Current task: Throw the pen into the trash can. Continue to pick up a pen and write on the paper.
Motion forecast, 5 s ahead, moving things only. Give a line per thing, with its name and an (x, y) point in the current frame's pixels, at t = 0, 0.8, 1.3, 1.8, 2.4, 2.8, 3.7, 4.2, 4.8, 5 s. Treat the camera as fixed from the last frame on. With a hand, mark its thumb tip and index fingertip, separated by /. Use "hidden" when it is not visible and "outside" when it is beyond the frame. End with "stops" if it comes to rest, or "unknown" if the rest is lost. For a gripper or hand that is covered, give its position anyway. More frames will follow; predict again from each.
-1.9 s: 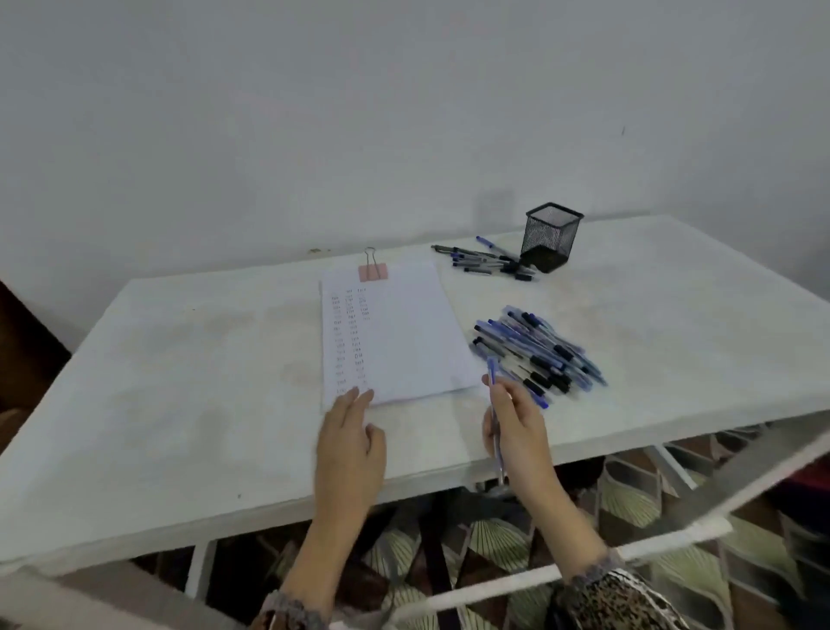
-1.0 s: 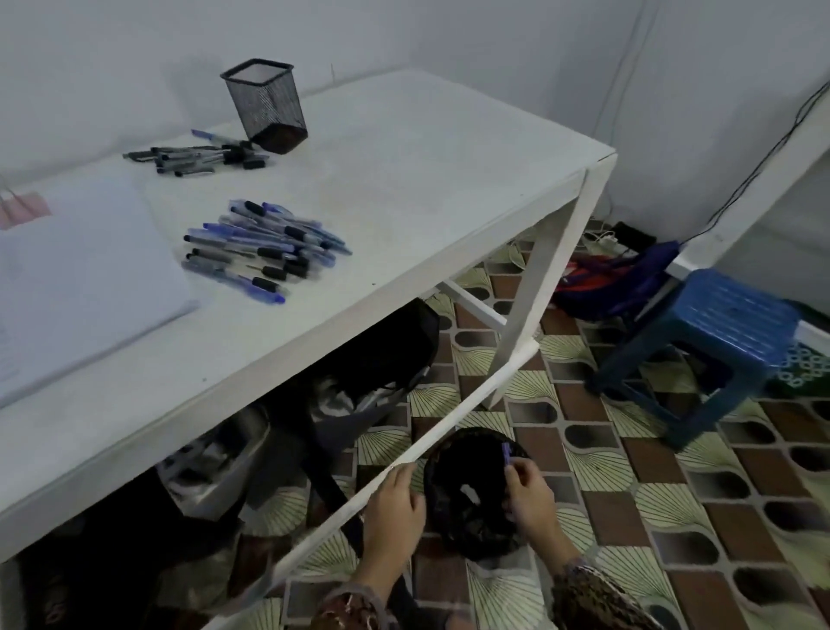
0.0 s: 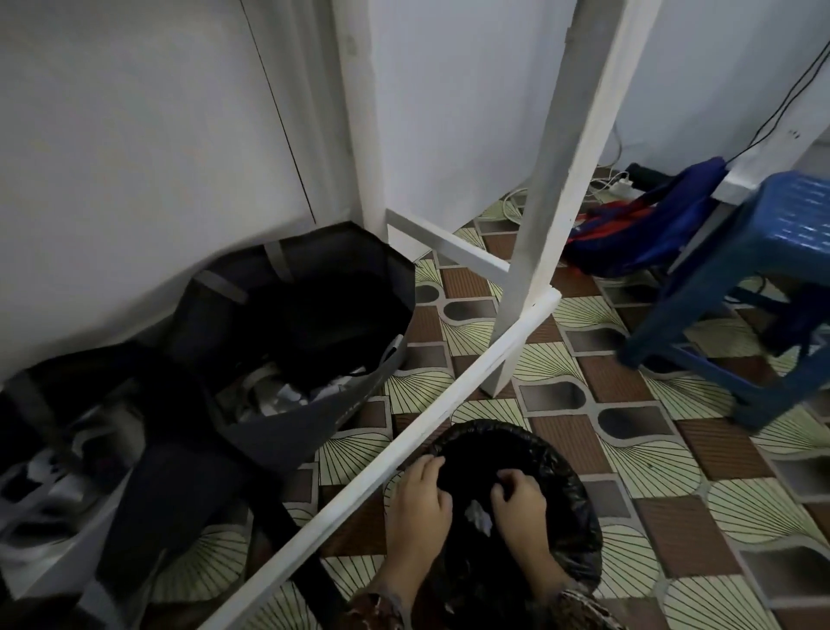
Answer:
left hand: (440, 483)/(441, 449) outside unknown
right hand: (498, 488)/(498, 478) outside unknown

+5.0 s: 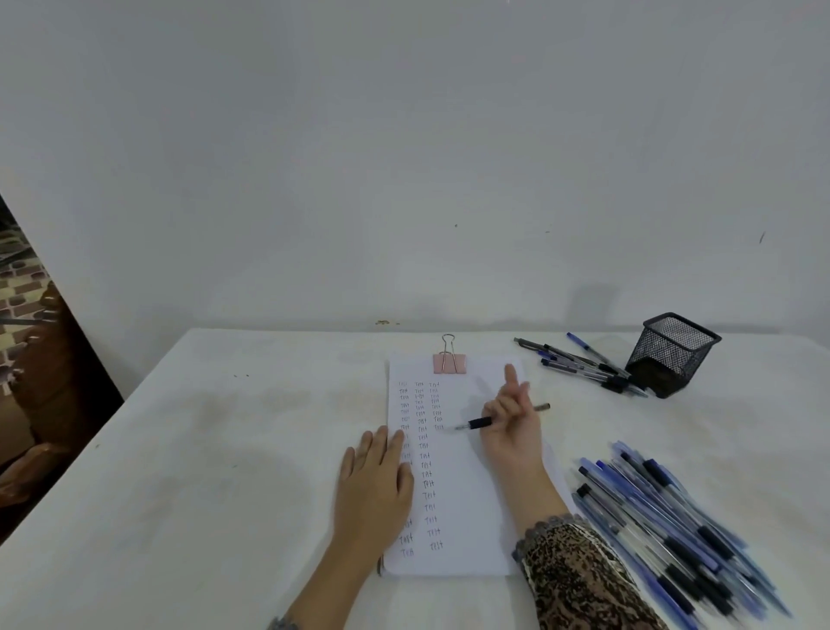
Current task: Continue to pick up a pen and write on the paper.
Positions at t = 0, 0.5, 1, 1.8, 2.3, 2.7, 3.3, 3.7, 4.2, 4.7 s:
clear pen with black grip: (503, 417) (508, 408) (502, 420) (490, 406) (479, 404) (480, 405) (483, 403) (507, 405) (558, 431) (627, 454)
right hand: (531, 371)/(505, 368) (527, 374)/(499, 387) (549, 403)/(532, 397) (454, 414)/(477, 410) (447, 417)/(472, 416) (450, 416)/(474, 416) (455, 417)/(477, 416) (514, 374)/(499, 402) (579, 407)/(551, 404) (625, 450)/(618, 443)

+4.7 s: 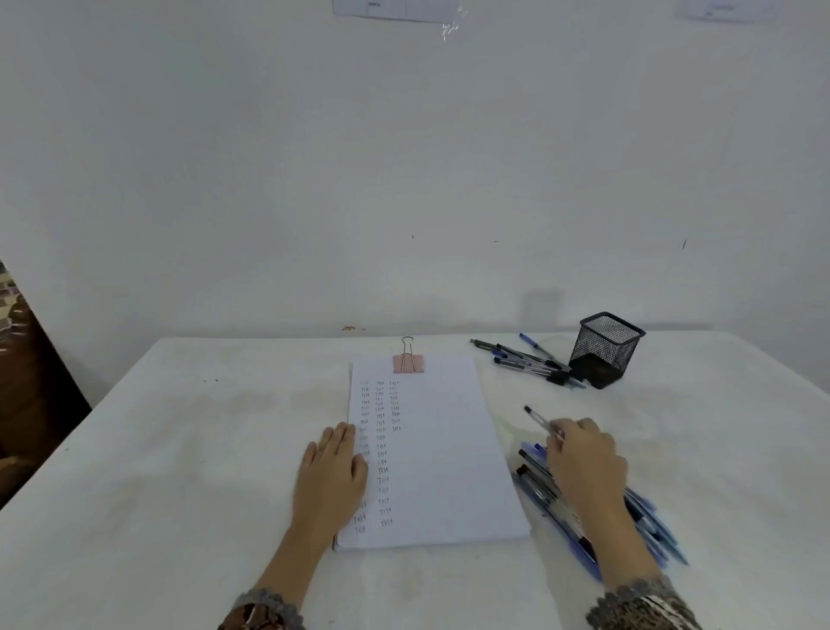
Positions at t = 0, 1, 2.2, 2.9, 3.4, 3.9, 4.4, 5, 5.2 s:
clear pen with black grip: (558, 435) (559, 458) stops
clear pen with black grip: hidden (558, 369) (439, 396) (426, 402) (431, 400) (434, 402) (459, 402) (450, 421) (454, 426)
right hand: (556, 432)/(553, 427) (561, 356)/(562, 356) (466, 373)/(415, 381) (401, 420)/(419, 415) (404, 416)/(421, 416) (409, 415)/(425, 417) (425, 396)/(443, 412) (469, 395)/(454, 395) (465, 401)/(455, 395)

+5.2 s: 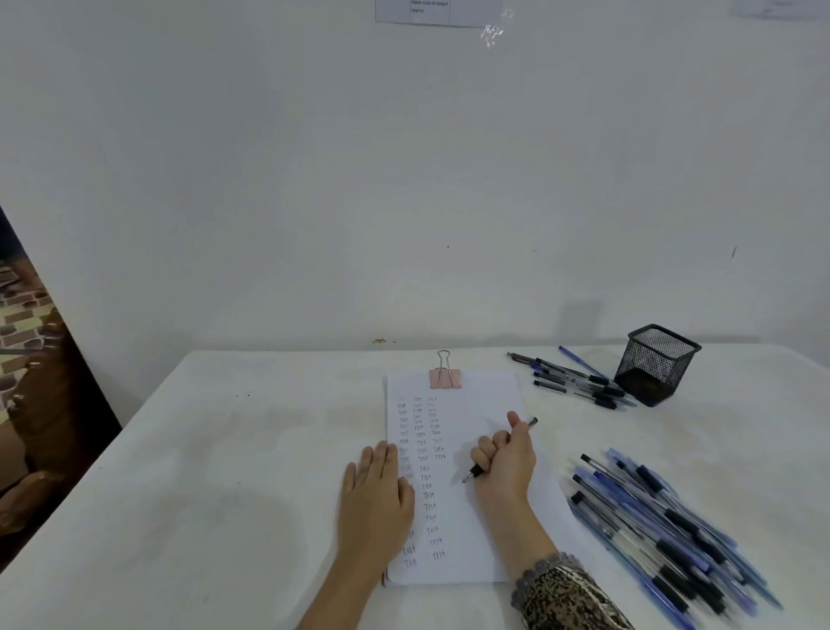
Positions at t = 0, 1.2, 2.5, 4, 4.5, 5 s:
clear pen with black grip: (576, 395) (572, 393) (495, 440) (471, 424) stops
right hand: (513, 421)/(502, 414) (569, 394)/(561, 382) (533, 411)/(513, 426) (442, 451)/(461, 442) (443, 450)/(463, 444) (447, 447)/(466, 441)

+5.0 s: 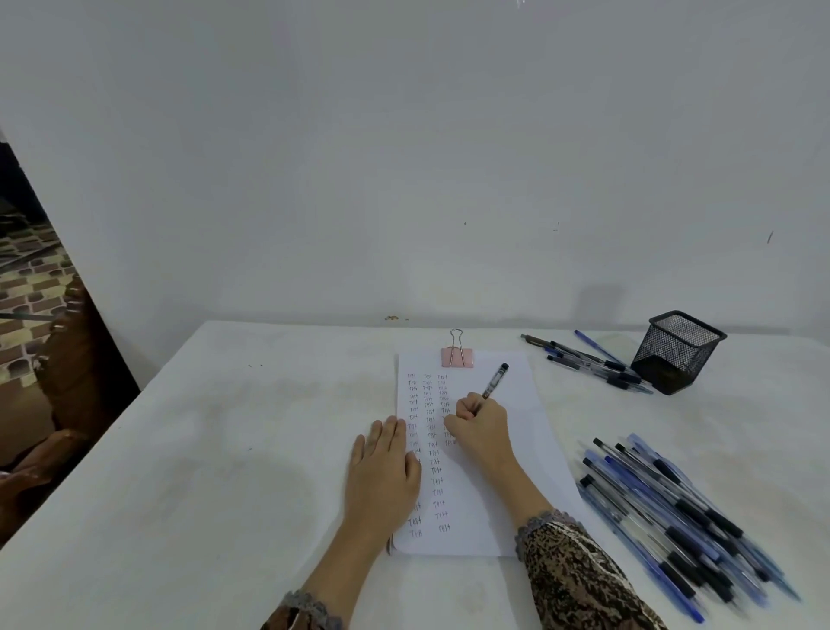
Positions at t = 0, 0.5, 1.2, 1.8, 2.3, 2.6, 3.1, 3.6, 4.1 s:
clear pen with black grip: (482, 399) (511, 404) (543, 430) (645, 442) hidden hidden hidden hidden hidden
clear pen with black grip: hidden hidden hidden hidden hidden (605, 369) (604, 369) (509, 408) (504, 406)
right hand: (456, 424)/(476, 419) (508, 378)/(496, 410) (539, 402)/(530, 412) (637, 438)/(636, 435) (636, 380)/(635, 395) (603, 377)/(598, 373) (602, 371)/(595, 376) (560, 386)/(529, 416) (489, 382)/(471, 395)

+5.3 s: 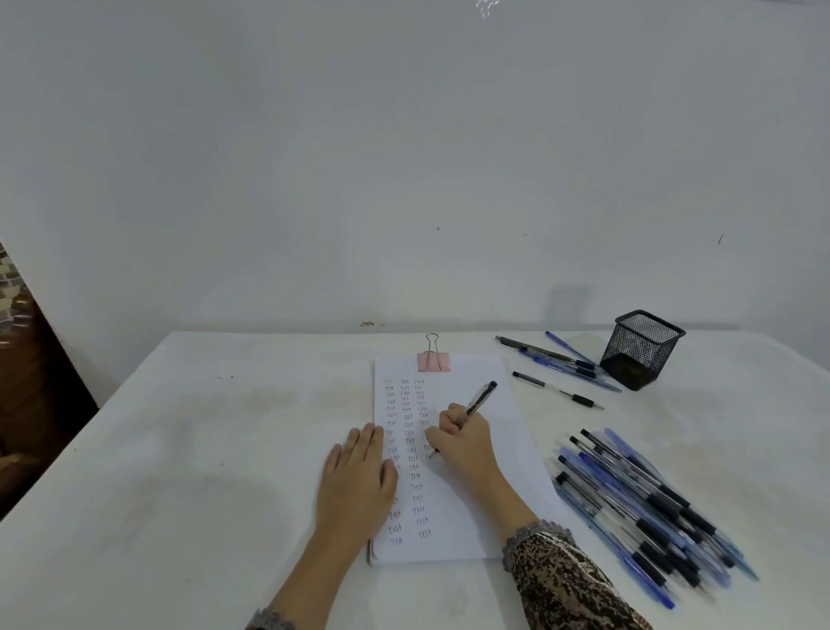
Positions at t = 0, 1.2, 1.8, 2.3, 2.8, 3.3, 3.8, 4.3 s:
clear pen with black grip: (464, 417) (489, 419) (568, 392) (621, 443) (625, 448) (632, 453) stops
clear pen with black grip: (558, 391) (558, 391) (558, 391) (558, 391) (554, 389) (488, 417) (476, 413) (474, 424)
right hand: (435, 436)/(461, 433) (503, 398)/(487, 391) (562, 385)/(553, 376) (605, 432)/(608, 433) (556, 380)/(550, 380) (530, 390)/(506, 415) (478, 387)/(453, 400) (438, 442)/(464, 441)

